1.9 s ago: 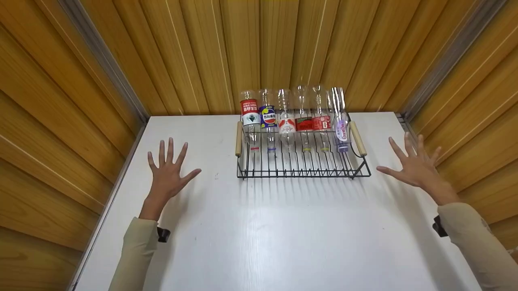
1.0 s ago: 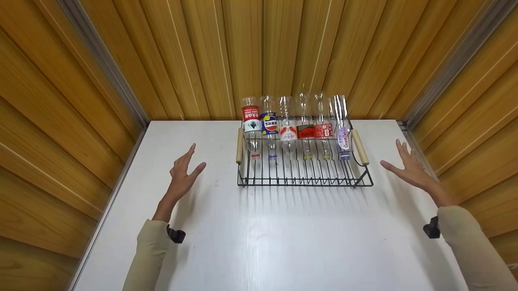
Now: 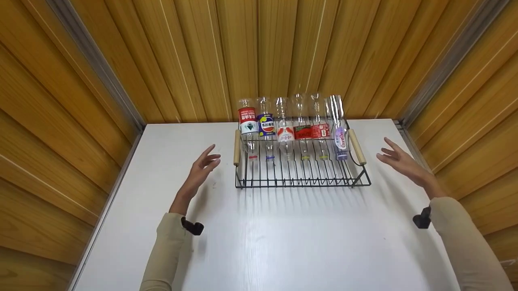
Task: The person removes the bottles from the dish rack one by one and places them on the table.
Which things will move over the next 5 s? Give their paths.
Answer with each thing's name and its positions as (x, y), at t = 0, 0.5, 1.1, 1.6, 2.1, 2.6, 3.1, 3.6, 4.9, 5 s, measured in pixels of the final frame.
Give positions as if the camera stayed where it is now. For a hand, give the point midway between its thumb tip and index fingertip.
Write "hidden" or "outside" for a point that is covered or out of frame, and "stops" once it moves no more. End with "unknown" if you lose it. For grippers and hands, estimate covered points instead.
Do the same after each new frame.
clear bottle with purple label: (339, 129) (339, 129) (339, 129) (339, 129) (339, 129) (337, 127) (339, 123) (343, 115) (328, 125) (322, 129)
left hand: (221, 155) (235, 158) (240, 163) stops
right hand: (386, 150) (377, 144) (359, 130) (348, 127) (345, 131) (344, 131) (345, 127) (350, 121) (337, 130) (333, 133)

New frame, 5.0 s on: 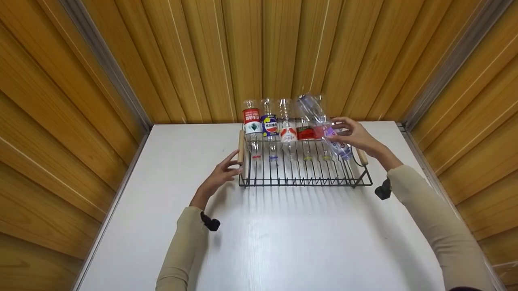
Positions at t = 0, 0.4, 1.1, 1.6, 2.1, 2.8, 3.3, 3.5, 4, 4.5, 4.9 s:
clear bottle with purple label: (325, 128) (312, 144) (303, 154) (293, 165) (287, 174) (282, 172) (268, 161) (255, 152) (227, 140) (216, 143) (219, 152)
left hand: (245, 162) (245, 162) (244, 162) (255, 157) (276, 178) (271, 179) (258, 172) (247, 166) (228, 159) (222, 156) (227, 163)
right hand: (335, 133) (322, 146) (315, 159) (308, 168) (298, 177) (306, 173) (333, 157) (347, 150) (363, 147) (365, 154) (365, 153)

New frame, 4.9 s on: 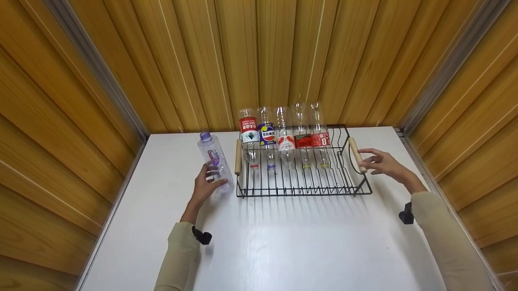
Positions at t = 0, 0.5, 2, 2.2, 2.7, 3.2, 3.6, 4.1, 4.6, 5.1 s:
clear bottle with purple label: (215, 162) (220, 158) (227, 141) stops
left hand: (224, 173) (226, 170) (231, 156) (225, 157) (225, 164) (244, 175) stops
right hand: (364, 160) (364, 161) (363, 160) (363, 160) (363, 160) (363, 160) (363, 161) (361, 147) (338, 138) (330, 144)

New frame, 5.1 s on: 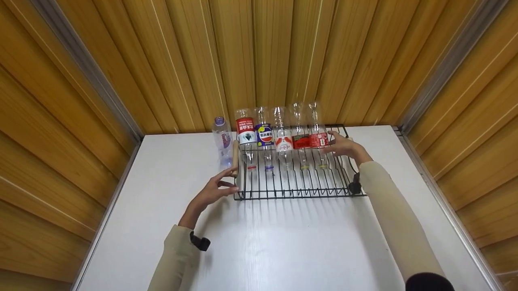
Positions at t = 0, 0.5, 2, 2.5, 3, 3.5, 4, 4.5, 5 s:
clear Coca-Cola bottle with red label: (318, 135) (318, 136) (323, 131) (329, 133) (321, 132) (309, 141) (302, 148) (299, 157) (294, 163)
left hand: (242, 181) (242, 181) (242, 180) (241, 180) (242, 180) (242, 180) (241, 180) (242, 179) (240, 165)
right hand: (329, 145) (327, 148) (330, 147) (338, 148) (340, 146) (332, 153) (329, 158) (327, 161) (325, 167)

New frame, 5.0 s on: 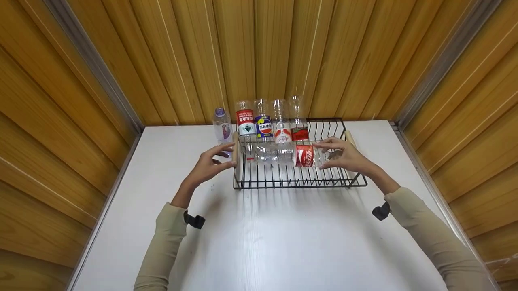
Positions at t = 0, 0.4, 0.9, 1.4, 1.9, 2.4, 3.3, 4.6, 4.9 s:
clear Coca-Cola bottle with red label: (292, 155) (285, 163) (283, 167) (283, 169) (265, 160) (245, 152) (214, 146) (203, 158) (205, 158)
left hand: (239, 156) (259, 163) (268, 173) (268, 176) (252, 171) (234, 167) (219, 165) (211, 170) (211, 168)
right hand: (321, 159) (316, 165) (312, 169) (313, 165) (337, 150) (355, 146) (360, 155) stops

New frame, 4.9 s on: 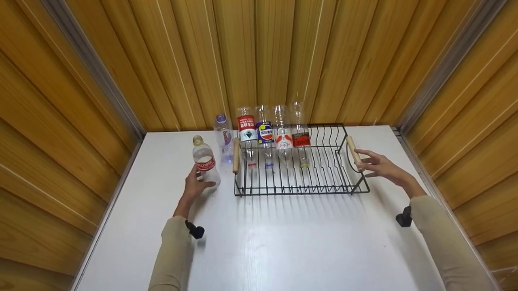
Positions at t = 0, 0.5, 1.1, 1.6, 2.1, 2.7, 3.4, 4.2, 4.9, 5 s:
clear Coca-Cola bottle with red label: (206, 164) (207, 155) (207, 146) stops
left hand: (212, 174) (213, 167) (215, 160) (214, 159) (205, 161) (203, 174) (239, 173) stops
right hand: (362, 160) (362, 161) (362, 162) (362, 161) (361, 161) (362, 161) (362, 160) (360, 161) (338, 148) (333, 148)

